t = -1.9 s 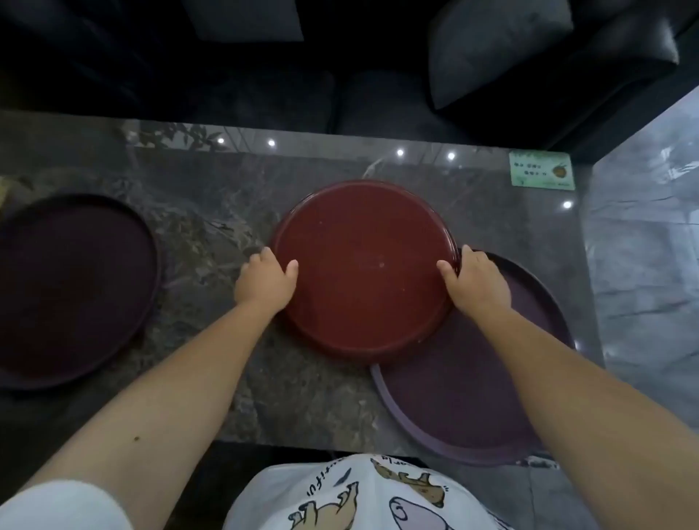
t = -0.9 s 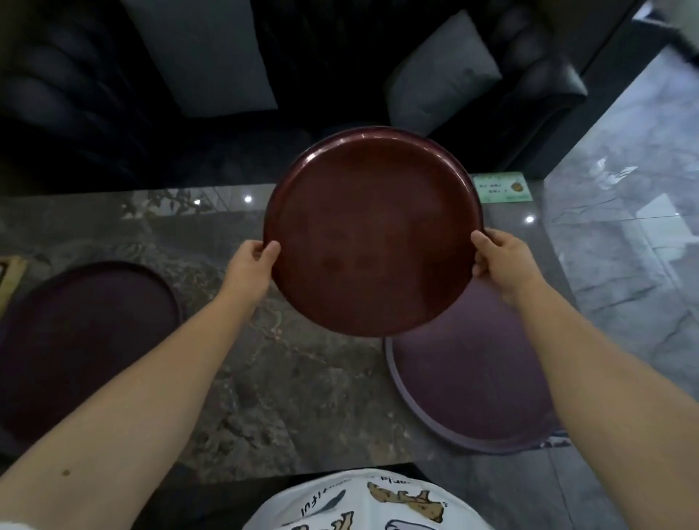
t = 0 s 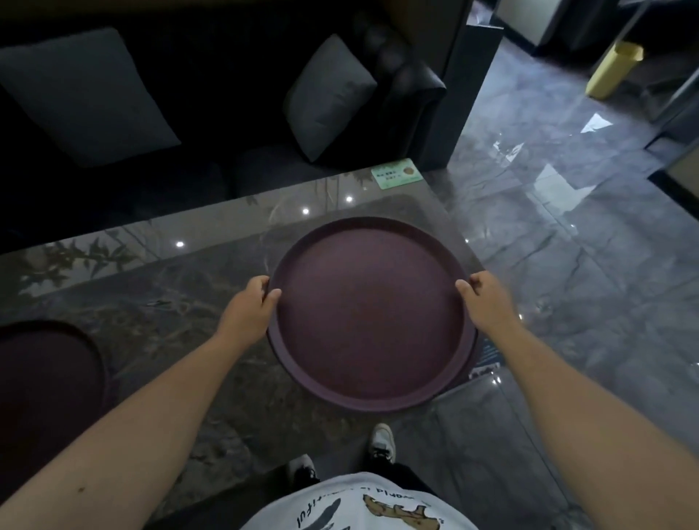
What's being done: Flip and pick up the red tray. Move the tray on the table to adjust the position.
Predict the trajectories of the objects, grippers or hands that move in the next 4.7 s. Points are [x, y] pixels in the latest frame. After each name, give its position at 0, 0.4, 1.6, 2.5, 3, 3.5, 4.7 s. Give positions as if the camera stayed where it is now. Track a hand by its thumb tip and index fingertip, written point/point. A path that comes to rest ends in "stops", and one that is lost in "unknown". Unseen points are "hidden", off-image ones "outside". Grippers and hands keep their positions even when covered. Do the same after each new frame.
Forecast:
round tray with red underside and purple top: [372, 314] [395, 309] [400, 312] [401, 314] [402, 315] [400, 315] [272, 309]
left hand: [276, 290]/[266, 283] [310, 295]/[298, 295] [321, 309]/[310, 313] [321, 311]/[310, 315] [321, 311]/[310, 317] [317, 309]/[309, 321] [156, 342]/[158, 362]
right hand: [457, 283]/[467, 284] [474, 281]/[480, 281] [470, 284]/[473, 282] [469, 287]/[475, 283] [470, 286]/[476, 290] [466, 287]/[477, 293] [338, 246]/[352, 250]

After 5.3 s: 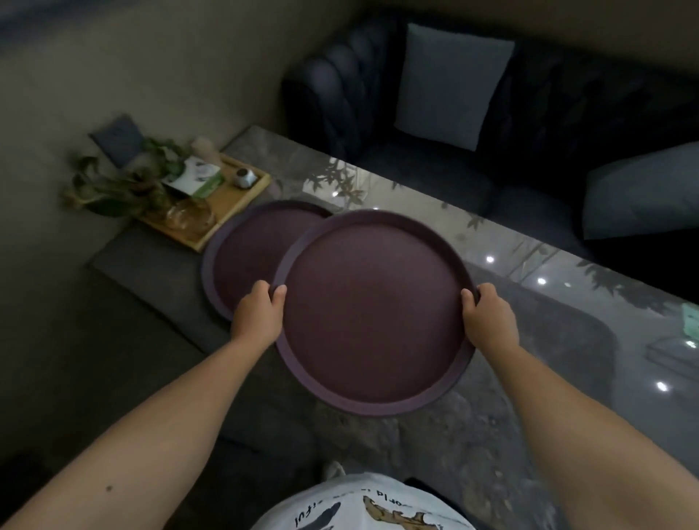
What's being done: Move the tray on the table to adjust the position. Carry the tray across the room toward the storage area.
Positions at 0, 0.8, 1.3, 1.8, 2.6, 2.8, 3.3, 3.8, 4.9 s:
round tray with red underside and purple top: [374, 313] [288, 263] [281, 261] [284, 262] [285, 266] [285, 263] [307, 256] [321, 271] outside
left hand: [280, 285]/[271, 302] [202, 267]/[198, 280] [202, 262]/[197, 275] [205, 262]/[200, 275] [204, 257]/[202, 272] [198, 245]/[204, 261] [220, 211]/[228, 223] [250, 201]/[253, 216] outside
right hand: [465, 292]/[476, 301] [354, 228]/[364, 234] [345, 230]/[355, 234] [348, 233]/[360, 239] [350, 235]/[361, 245] [356, 235]/[366, 249] [395, 236]/[402, 256] [418, 278]/[420, 303] outside

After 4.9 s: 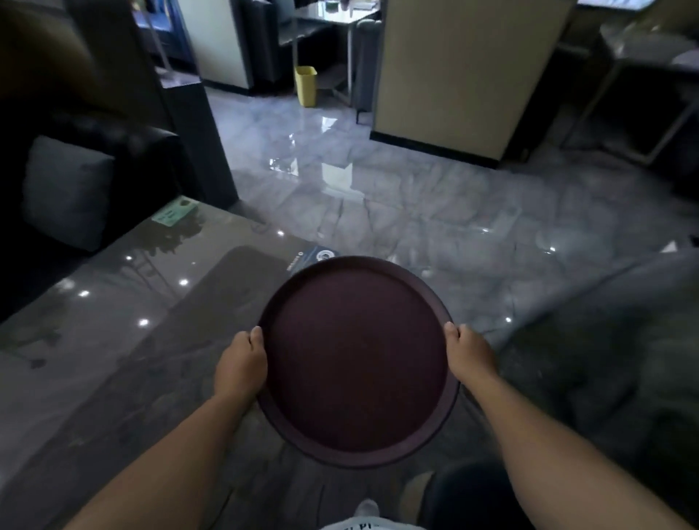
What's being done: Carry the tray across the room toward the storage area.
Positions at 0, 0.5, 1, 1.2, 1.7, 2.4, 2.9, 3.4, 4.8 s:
round tray with red underside and purple top: [357, 361] [419, 350] [431, 303] [435, 286] [460, 231] [436, 173] [390, 137] [358, 112] [303, 72]
left hand: [256, 327]/[257, 350] [337, 298]/[330, 318] [365, 247]/[359, 264] [375, 232]/[368, 249] [402, 195]/[394, 211] [384, 153]/[380, 168] [342, 121]/[341, 137] [314, 102]/[313, 117] [267, 65]/[269, 75]
right hand: [449, 323]/[452, 341] [513, 336]/[511, 353] [523, 302]/[520, 320] [525, 288]/[520, 306] [530, 220]/[526, 238] [490, 153]/[488, 171] [435, 117]/[436, 134] [389, 92]/[392, 107] [327, 56]/[331, 68]

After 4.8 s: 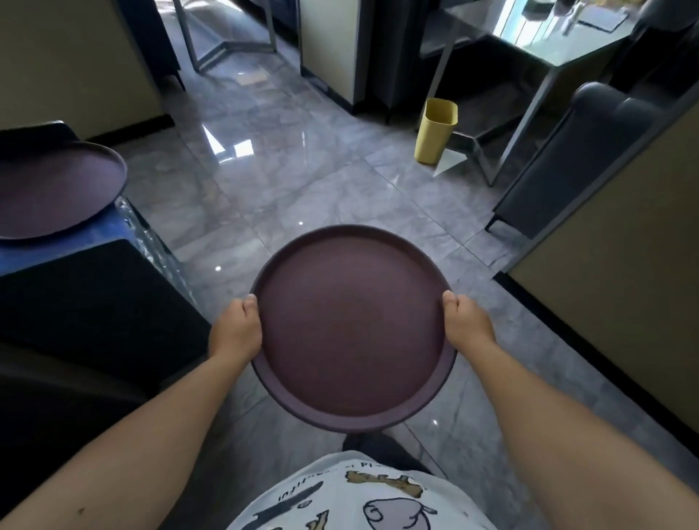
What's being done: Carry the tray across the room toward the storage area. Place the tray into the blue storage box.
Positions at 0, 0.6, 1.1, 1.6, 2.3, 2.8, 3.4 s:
round tray with red underside and purple top: [352, 328] [347, 198] [289, 132] [217, 101] [97, 141] [57, 169] [51, 184]
left hand: [249, 294]/[251, 315] [263, 183]/[264, 203] [209, 120]/[214, 140] [143, 109]/[153, 126] [35, 184]/[61, 204] [2, 219]/[26, 232] [3, 234]/[22, 248]
right hand: [449, 290]/[449, 309] [416, 158]/[418, 179] [345, 97]/[351, 117] [247, 63]/[259, 78] [89, 96]/[110, 99] [51, 126]/[70, 126] [53, 143]/[70, 140]

